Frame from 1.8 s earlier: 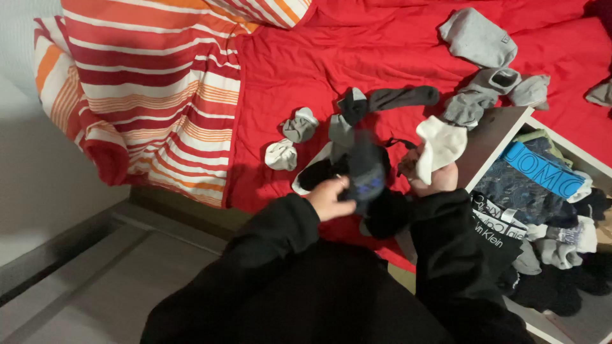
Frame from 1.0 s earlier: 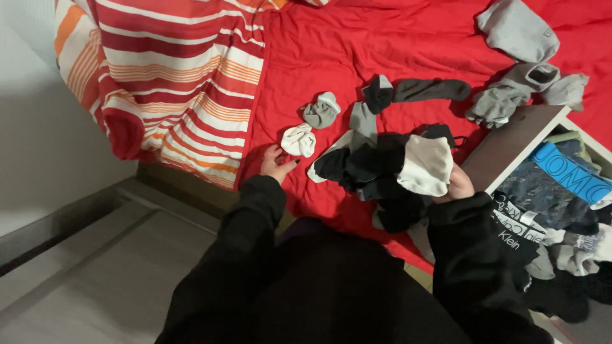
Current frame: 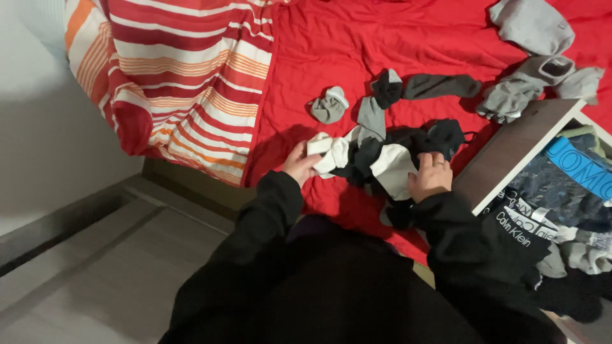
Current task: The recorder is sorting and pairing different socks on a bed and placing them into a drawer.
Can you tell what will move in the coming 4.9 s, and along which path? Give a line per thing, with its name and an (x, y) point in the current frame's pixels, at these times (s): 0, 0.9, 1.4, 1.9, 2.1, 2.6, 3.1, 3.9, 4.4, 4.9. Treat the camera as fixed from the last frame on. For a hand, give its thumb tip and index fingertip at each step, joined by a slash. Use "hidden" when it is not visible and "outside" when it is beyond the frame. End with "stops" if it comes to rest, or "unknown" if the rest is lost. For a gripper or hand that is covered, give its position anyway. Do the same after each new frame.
plain white ankle sock: (394, 170) (383, 156) (383, 156) (383, 156) (383, 156) (385, 158) (396, 159) (475, 238) (496, 279) (496, 260)
crumpled white ankle sock: (328, 153) (368, 197) (401, 222) (465, 234) (474, 245) (477, 273) (487, 284) outside outside outside
left hand: (319, 155)/(320, 141) (335, 173)/(337, 154) (335, 179)/(335, 175) (362, 172)/(354, 150) (376, 172)/(365, 148) (369, 166)/(363, 160) (392, 164)/(393, 161) (476, 273)/(484, 250) (498, 299)/(508, 288) (487, 290)/(492, 284)
right hand: (409, 176)/(419, 157) (388, 198)/(390, 187) (438, 212)/(440, 208) (465, 233)/(475, 231) (471, 244)/(482, 241) (471, 249)/(470, 251) (469, 258)/(472, 264) (486, 342)/(483, 333) (516, 342)/(518, 315) (532, 318)/(536, 310)

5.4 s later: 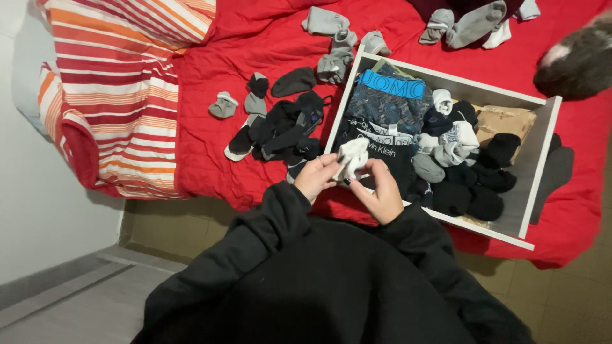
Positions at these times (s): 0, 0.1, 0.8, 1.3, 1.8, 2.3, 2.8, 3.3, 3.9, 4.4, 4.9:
plain white ankle sock: (353, 155) (346, 161) (350, 169) (332, 167) (347, 168) (354, 183) (353, 190) (335, 175) (413, 155) (479, 111) (485, 93)
crumpled white ankle sock: (348, 167) (346, 172) (350, 177) (331, 173) (346, 172) (354, 185) (352, 192) (334, 175) (414, 155) (481, 109) (486, 92)
left hand: (338, 162)/(348, 159) (338, 166)/(344, 159) (336, 176)/(338, 168) (338, 177)/(340, 171) (334, 180)/(329, 180) (326, 179)/(337, 167) (329, 181)/(342, 178) (324, 175)/(331, 173) (349, 148)/(357, 143) (377, 150)/(382, 150) (373, 154)/(378, 153)
right hand: (352, 181)/(359, 167) (353, 181)/(359, 170) (359, 180)/(361, 177) (338, 195)/(338, 172) (367, 172)/(360, 168) (372, 170)/(359, 168) (372, 160)/(361, 166) (336, 188)/(339, 159) (415, 161)/(425, 154) (484, 112)/(496, 105) (474, 103)/(490, 87)

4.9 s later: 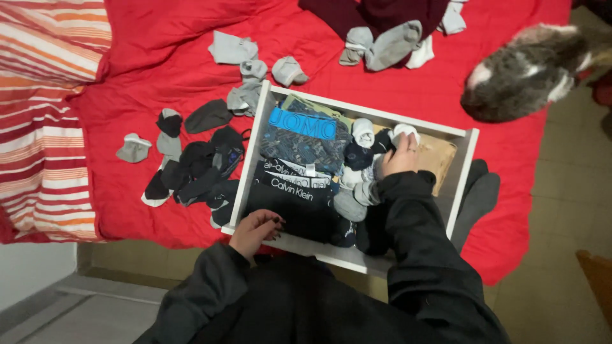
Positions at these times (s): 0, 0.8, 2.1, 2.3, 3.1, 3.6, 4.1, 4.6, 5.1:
plain white ankle sock: (404, 136) (409, 149) stops
crumpled white ankle sock: (404, 136) (409, 149) stops
white sock with colored stripes: (153, 196) (153, 196) (180, 192) (180, 194) (145, 186) (142, 202) (149, 205) (135, 191) (142, 198)
black and grey sock with white lettering: (223, 201) (223, 201) (223, 201) (223, 201) (214, 200) (174, 185) (199, 191) (203, 198) (165, 222)
left hand: (272, 223)/(280, 220) (269, 225)/(274, 221) (190, 209)/(183, 196) (190, 208)/(190, 208) (143, 215)/(148, 180) (147, 210)/(151, 192) (140, 210)/(144, 189) (128, 214)/(136, 185) (139, 217)/(140, 189)
right hand: (392, 149)/(407, 132) (358, 167)/(360, 162) (225, 244)/(228, 237) (227, 252)/(231, 241) (228, 225)/(230, 214) (208, 196)/(209, 185) (227, 192)/(226, 191) (230, 189)/(228, 192) (191, 226)/(185, 213)

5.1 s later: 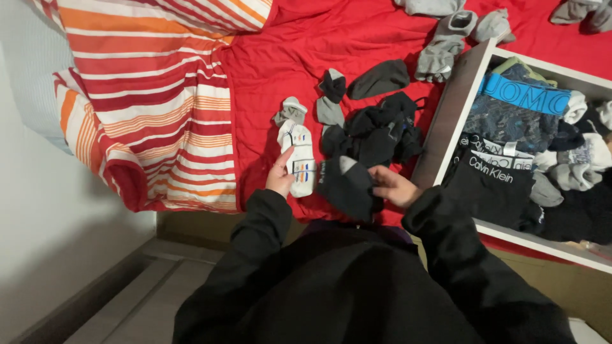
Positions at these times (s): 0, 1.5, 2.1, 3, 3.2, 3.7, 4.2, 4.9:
white sock with colored stripes: (298, 159) (283, 152) stops
black and grey sock with white lettering: (348, 187) (323, 175) stops
black sock with grey heel and toe: (332, 85) (329, 86) (296, 102) (377, 200) (402, 207) (450, 201) (473, 221) (431, 217)
left hand: (296, 179)/(294, 147) (290, 185)/(295, 181) (284, 184)/(279, 167) (365, 203)/(364, 187) (393, 210)/(392, 191) (393, 194)/(398, 184) (411, 213)/(419, 190) (397, 219)/(376, 199)
right hand: (374, 193)/(363, 178) (346, 117)/(335, 103) (322, 131)/(306, 114) (388, 206)/(384, 187) (416, 211)/(416, 186) (503, 193)/(491, 188) (527, 215)/(530, 215) (505, 213)/(506, 220)

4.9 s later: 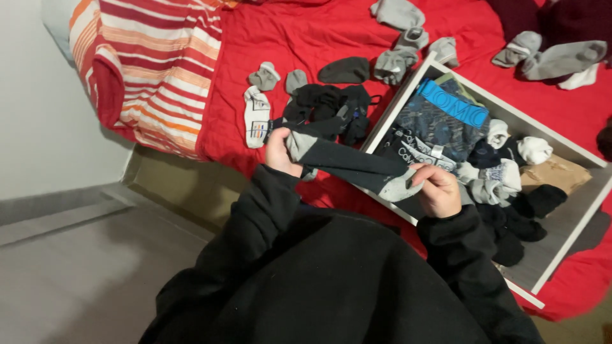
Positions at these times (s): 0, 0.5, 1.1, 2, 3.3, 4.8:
black and grey sock with white lettering: (283, 129) (283, 129) (287, 147) (291, 157) (327, 124) (410, 167)
black sock with grey heel and toe: (349, 164) (319, 141) (264, 119) (259, 102) (291, 137) (351, 118)
left hand: (314, 149)/(300, 127) (257, 123)/(268, 118) (215, 111)/(225, 106) (230, 99)/(235, 100) (260, 156)/(265, 144) (347, 110)/(348, 106)
right hand: (417, 180)/(416, 183) (364, 153)/(361, 141) (306, 149)/(304, 144) (296, 160)/(302, 154) (339, 140)/(348, 128) (446, 219)/(458, 203)

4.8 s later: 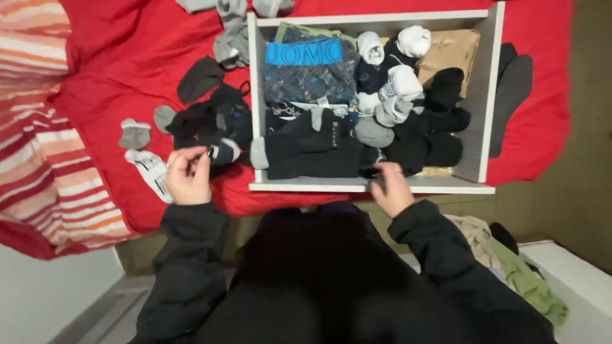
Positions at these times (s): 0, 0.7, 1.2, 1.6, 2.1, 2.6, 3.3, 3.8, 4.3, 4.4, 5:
black sock with grey heel and toe: (220, 153) (315, 108) stops
black sock with grey patches: (421, 120) (421, 120) (421, 120) (427, 113) (435, 112) (377, 157) (327, 167) (317, 170) (315, 166) (318, 167) (324, 162)
left hand: (206, 153)/(202, 150) (301, 164)/(295, 149) (316, 161)/(314, 151) (318, 167)/(318, 158) (323, 169)/(322, 160) (375, 167)/(374, 140) (316, 184)/(316, 156) (296, 180)/(299, 159) (291, 171)/(290, 157) (291, 169)/(294, 158) (295, 171)/(308, 156)
right hand: (373, 183)/(376, 163) (422, 167)/(425, 140) (427, 168)/(423, 145) (438, 112)/(450, 96) (445, 116)/(461, 114) (413, 157)/(410, 143) (332, 173)/(337, 158) (332, 171)/(328, 164) (339, 166)/(329, 164) (341, 167)/(331, 168) (340, 147)/(330, 153)

